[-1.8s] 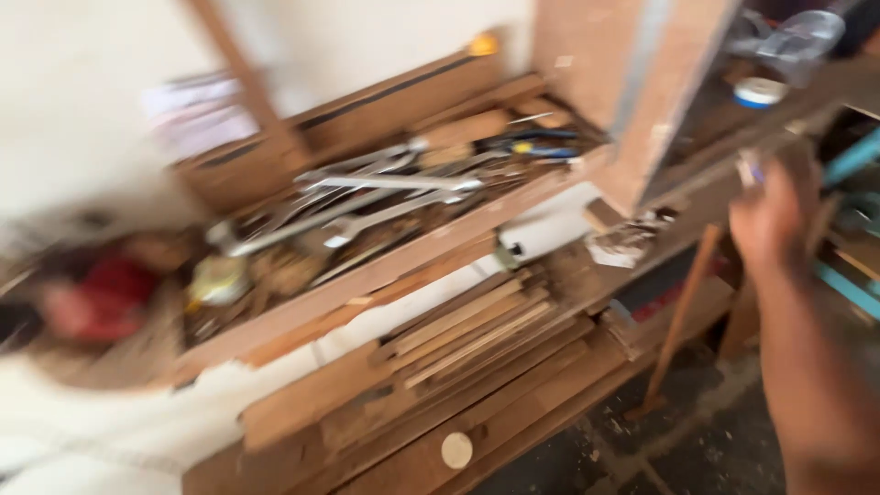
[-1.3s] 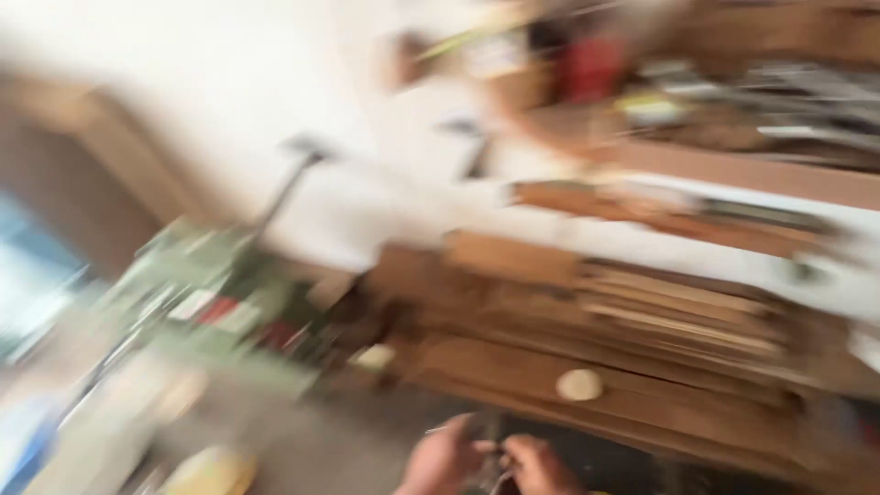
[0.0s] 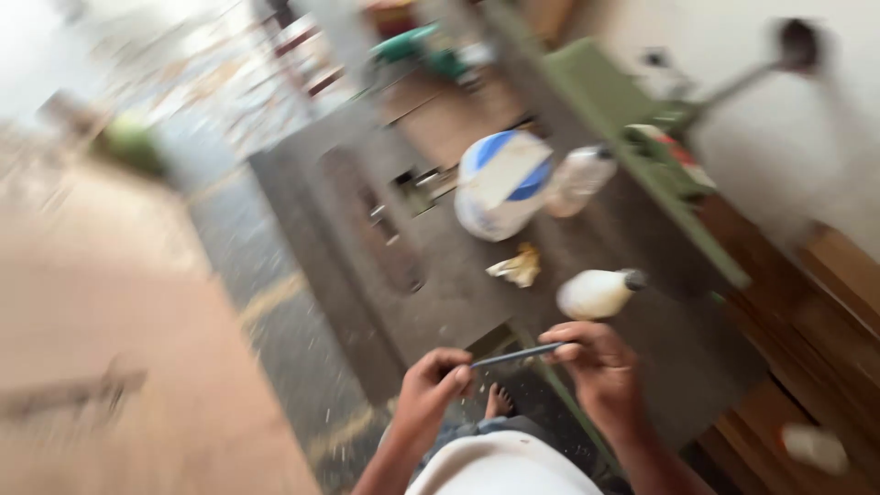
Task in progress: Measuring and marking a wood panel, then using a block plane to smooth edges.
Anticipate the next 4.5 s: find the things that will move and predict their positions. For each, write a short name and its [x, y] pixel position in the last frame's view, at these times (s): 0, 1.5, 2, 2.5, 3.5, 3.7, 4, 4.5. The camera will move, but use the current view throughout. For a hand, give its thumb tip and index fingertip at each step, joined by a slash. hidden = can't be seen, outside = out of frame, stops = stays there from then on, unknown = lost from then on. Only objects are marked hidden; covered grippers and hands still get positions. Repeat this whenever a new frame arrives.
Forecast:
black pen with blue end: [516, 355] hidden outside outside outside outside outside outside

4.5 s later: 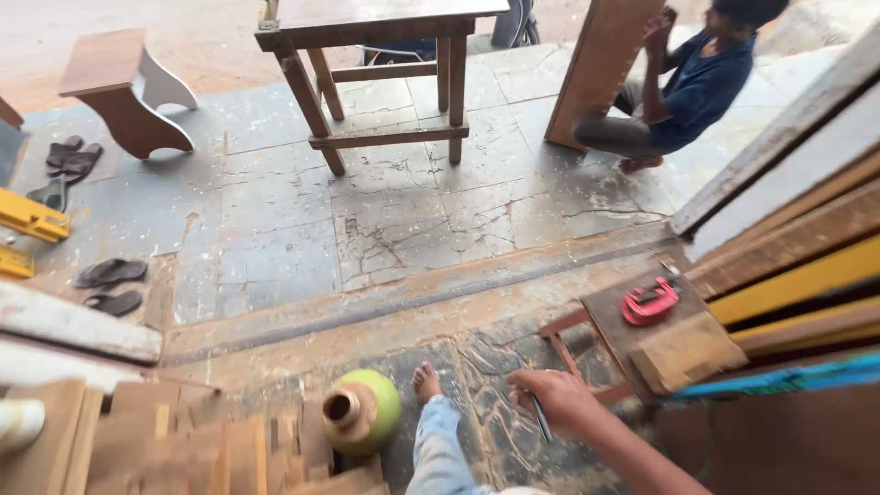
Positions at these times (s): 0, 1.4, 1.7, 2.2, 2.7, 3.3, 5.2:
black pen with blue end: [539, 415] outside outside outside outside outside [460, 10]
brown laminate sheet: [385, 8] [385, 8] [385, 8] [385, 8] [385, 8] [397, 9] outside
left hand: [427, 481]/[417, 471] [285, 25]/[273, 26] [283, 21]/[274, 27] [283, 20]/[275, 29] [282, 17]/[274, 26] [288, 6]/[279, 6] outside
right hand: [519, 403]/[515, 386] outside outside outside outside outside [461, 3]/[474, 3]

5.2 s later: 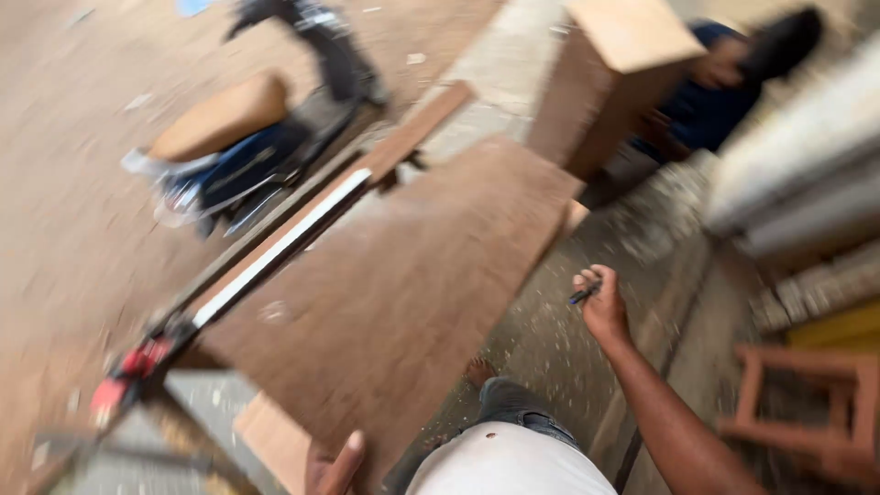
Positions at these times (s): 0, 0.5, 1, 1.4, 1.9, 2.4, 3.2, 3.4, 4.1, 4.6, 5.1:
black pen with blue end: [586, 292] outside outside outside outside outside hidden hidden hidden hidden hidden
brown laminate sheet: [392, 302] [500, 475] outside outside outside outside hidden hidden hidden hidden hidden
plywood panel with black lettering: [275, 437] [275, 437] [275, 437] [275, 437] [275, 437] [275, 437] [275, 437] [275, 437] [275, 437] [275, 437] [360, 368]
right hand: [577, 280]/[593, 268] outside outside outside outside outside outside unknown

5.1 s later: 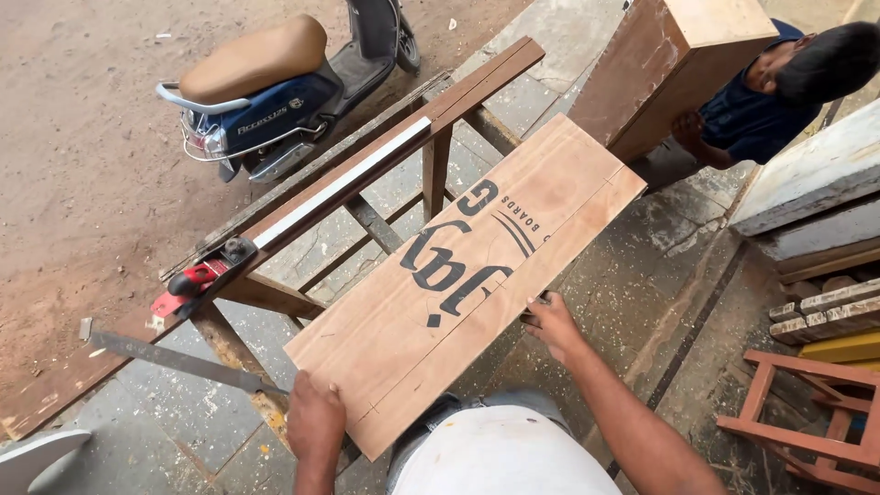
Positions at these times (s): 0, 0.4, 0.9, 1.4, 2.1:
plywood panel with black lettering: [465, 278] [474, 252] [429, 208] [458, 171] [496, 235]
left hand: [334, 387]/[299, 373] [315, 383]/[299, 374] [291, 359]/[271, 346] [282, 349]/[283, 347] [352, 372]/[340, 388]
right hand: [530, 301]/[533, 296] [531, 263]/[547, 242] [504, 154]/[498, 117] [484, 96]/[502, 72] [472, 156]/[480, 137]

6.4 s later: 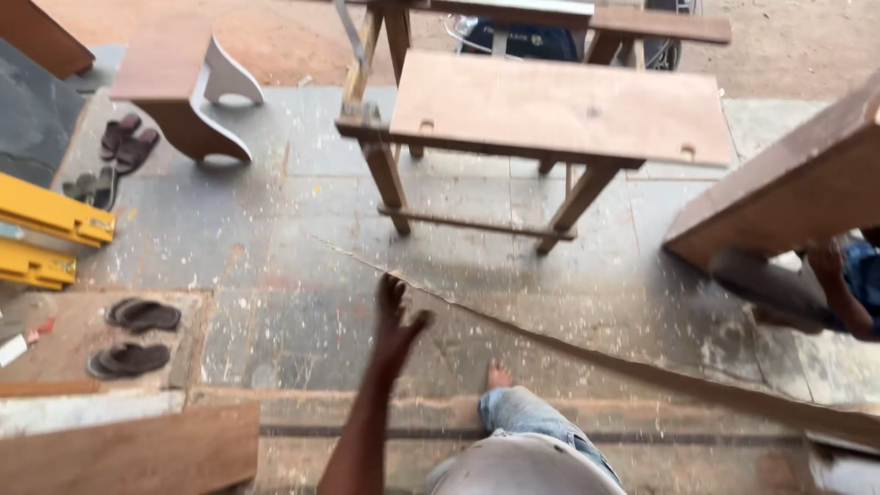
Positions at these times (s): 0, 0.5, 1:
brown laminate sheet: hidden [571, 138] [548, 92]
left hand: [428, 312]/[391, 275] [346, 153]/[346, 150] [384, 98]/[374, 86]

